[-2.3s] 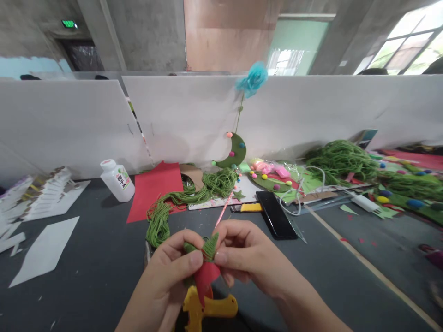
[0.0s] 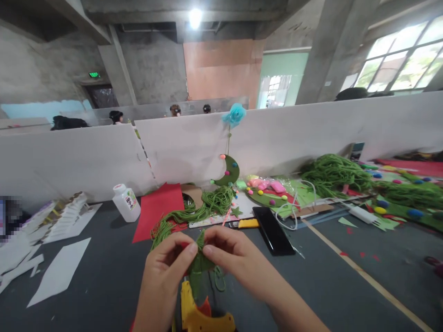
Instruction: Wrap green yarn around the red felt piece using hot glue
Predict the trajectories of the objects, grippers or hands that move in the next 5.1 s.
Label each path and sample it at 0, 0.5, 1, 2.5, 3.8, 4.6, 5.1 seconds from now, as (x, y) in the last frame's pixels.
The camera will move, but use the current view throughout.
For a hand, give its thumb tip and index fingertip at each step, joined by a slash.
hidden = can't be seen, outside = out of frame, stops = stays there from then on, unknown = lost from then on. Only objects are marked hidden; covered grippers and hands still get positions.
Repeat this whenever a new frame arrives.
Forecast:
red felt star wrapped in green yarn: (199, 261) (200, 253) (203, 256) (204, 242) (206, 253) (203, 249) (199, 257)
right hand: (199, 249)/(203, 251) (206, 239)/(208, 246) (203, 241)/(203, 236) (213, 236)/(213, 241) (205, 240)/(214, 243) (208, 236)/(212, 242) (199, 245)/(202, 243)

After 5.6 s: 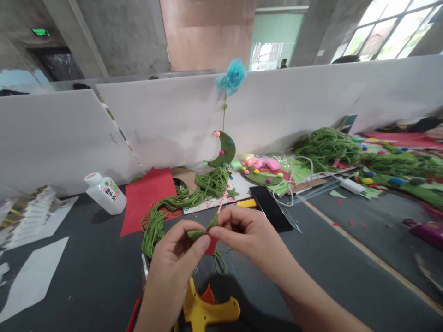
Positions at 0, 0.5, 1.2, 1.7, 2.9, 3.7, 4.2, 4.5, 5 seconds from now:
red felt star wrapped in green yarn: (208, 236) (203, 238) (209, 244) (208, 240) (200, 252) (205, 238) (205, 242) (208, 247) (208, 249)
right hand: (211, 230)/(222, 235) (215, 233)/(216, 240) (210, 236)/(211, 234) (211, 229)/(222, 232) (200, 240)/(204, 236) (212, 234)/(221, 244) (213, 234)/(221, 244) (218, 239)/(227, 246) (217, 240)/(222, 248)

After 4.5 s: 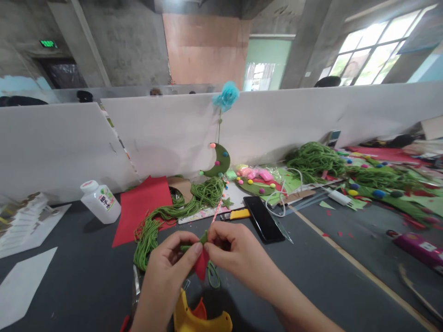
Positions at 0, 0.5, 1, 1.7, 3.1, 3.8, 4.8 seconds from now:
red felt star wrapped in green yarn: (201, 255) (201, 257) (228, 255) (217, 296) (229, 304) (221, 267) (223, 293)
left hand: (201, 242)/(199, 244) (201, 239)/(204, 243) outside/(196, 316) (224, 284)/(215, 280) (234, 288)/(233, 282) (223, 252)/(216, 252) (229, 266)/(221, 254)
right hand: (210, 248)/(218, 254) (209, 249)/(213, 256) (236, 246)/(244, 253) (227, 284)/(237, 289) (236, 295)/(226, 290) (219, 254)/(231, 259) (225, 278)/(213, 258)

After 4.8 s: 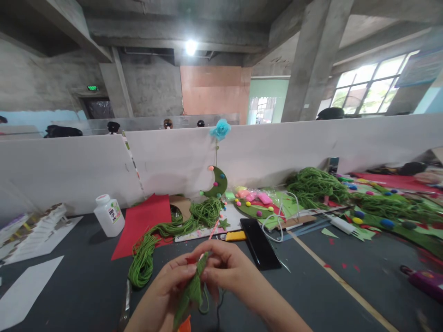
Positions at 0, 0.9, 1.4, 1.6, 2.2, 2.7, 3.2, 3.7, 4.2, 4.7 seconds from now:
red felt star wrapped in green yarn: (195, 287) (191, 268) (197, 264) (199, 267) (202, 281) (202, 279) (197, 269) (194, 281) (192, 281) (196, 267)
left hand: (201, 263)/(198, 256) (198, 253)/(202, 253) (199, 255)/(196, 258) (201, 256)/(197, 259) (203, 267)/(202, 269) (205, 261)/(208, 261) (195, 254)/(191, 256) (199, 260)/(193, 262) (202, 268)/(201, 269) (200, 261)/(196, 264)
right hand: (197, 274)/(191, 259) (198, 261)/(204, 263) (206, 260)/(209, 267) (209, 263)/(212, 274) (202, 280)/(211, 278) (202, 270)/(211, 270) (201, 260)/(205, 263) (198, 269)/(194, 254) (197, 277)/(199, 280) (201, 260)/(205, 263)

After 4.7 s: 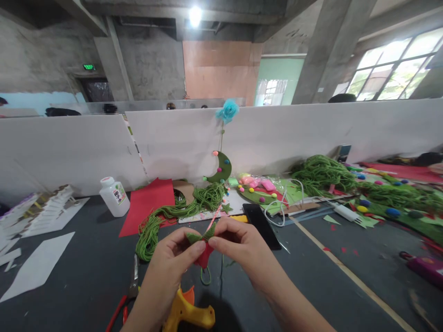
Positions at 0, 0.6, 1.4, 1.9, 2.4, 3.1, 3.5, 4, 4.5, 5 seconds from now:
red felt star wrapped in green yarn: (204, 246) (204, 247) (213, 272) (211, 264) (206, 255) (203, 277) (208, 243) (204, 245) (214, 261) (212, 263)
left hand: (207, 240)/(203, 244) (205, 241)/(200, 240) (214, 261)/(214, 262) (212, 247)/(212, 249) (203, 240)/(198, 247) (213, 257)/(211, 264) (205, 234)/(207, 241) (206, 240)/(203, 245) (213, 256)/(210, 256) (220, 257)/(220, 250)
right hand: (208, 239)/(212, 243) (217, 239)/(216, 250) (225, 268)/(219, 251) (212, 252)/(223, 258) (212, 247)/(218, 257) (207, 269)/(205, 265) (210, 240)/(212, 242) (217, 241)/(217, 246) (222, 262)/(223, 265) (214, 260)/(215, 258)

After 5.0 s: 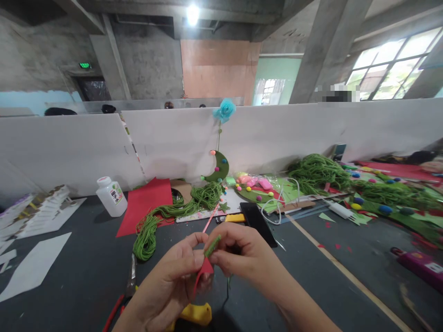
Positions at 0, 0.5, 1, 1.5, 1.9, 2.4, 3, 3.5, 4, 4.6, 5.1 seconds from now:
red felt star wrapped in green yarn: (206, 260) (203, 256) (200, 255) (200, 268) (205, 259) (207, 251) (209, 250) (199, 249) (184, 288) outside (179, 329)
left hand: (214, 255)/(214, 247) (205, 243)/(199, 248) (201, 240)/(192, 248) (210, 252)/(207, 254) (209, 245)/(203, 245) (202, 241)/(199, 241) (206, 244)/(204, 241) (199, 248)/(196, 252) (187, 298)/(175, 301) outside (159, 318)/(166, 288)
right hand: (209, 257)/(210, 255) (207, 247)/(211, 251) (209, 246)/(210, 252) (212, 266)/(197, 227) (211, 258)/(213, 259) (213, 247)/(213, 230) (215, 240)/(220, 248) (203, 243)/(202, 251) (178, 274)/(177, 256) outside outside

